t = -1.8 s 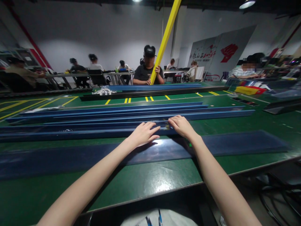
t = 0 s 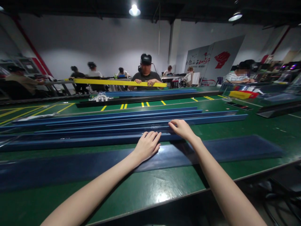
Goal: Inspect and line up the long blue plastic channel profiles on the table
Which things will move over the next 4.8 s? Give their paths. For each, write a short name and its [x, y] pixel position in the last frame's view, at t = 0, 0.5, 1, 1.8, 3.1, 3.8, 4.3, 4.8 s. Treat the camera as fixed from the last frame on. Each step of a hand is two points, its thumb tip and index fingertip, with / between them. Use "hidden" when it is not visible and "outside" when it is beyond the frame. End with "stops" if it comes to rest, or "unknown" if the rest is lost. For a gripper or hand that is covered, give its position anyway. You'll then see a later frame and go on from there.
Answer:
long blue plastic channel profile: [89, 141] [90, 141] [93, 141] [93, 140] [93, 140] [95, 141] stops
right hand: [169, 123]/[170, 128] [175, 125]/[177, 129] [169, 129]/[170, 131] [171, 123]/[174, 129] [183, 122]/[181, 125] [179, 127]/[178, 128] [179, 127]/[179, 128] unknown

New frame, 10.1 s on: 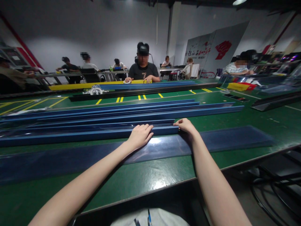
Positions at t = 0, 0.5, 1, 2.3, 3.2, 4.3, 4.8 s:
left hand: [152, 133]/[153, 127] [152, 132]/[150, 129] [152, 132]/[150, 130] [150, 132]/[148, 131] [146, 132]/[144, 128] stops
right hand: [174, 125]/[175, 127] [174, 125]/[174, 127] [174, 125]/[174, 127] [160, 125]/[165, 128] [168, 127]/[170, 127] [160, 128]/[163, 128] [160, 128]/[161, 126]

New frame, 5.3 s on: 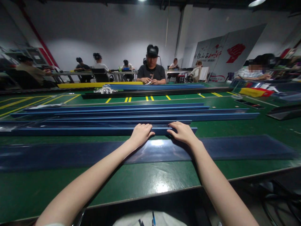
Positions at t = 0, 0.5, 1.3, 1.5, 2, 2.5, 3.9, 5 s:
right hand: [168, 130]/[169, 128] [168, 130]/[169, 128] [164, 131]/[164, 128] [163, 132]/[163, 129] [162, 132]/[162, 129] [161, 131]/[162, 129] [164, 130]/[166, 130] [178, 129]/[181, 130]

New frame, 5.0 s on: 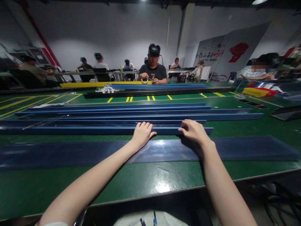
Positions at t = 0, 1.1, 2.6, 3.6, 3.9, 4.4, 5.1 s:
right hand: [180, 129]/[182, 130] [175, 129]/[177, 130] [168, 130]/[169, 129] [168, 130]/[166, 126] [168, 130]/[169, 127] stops

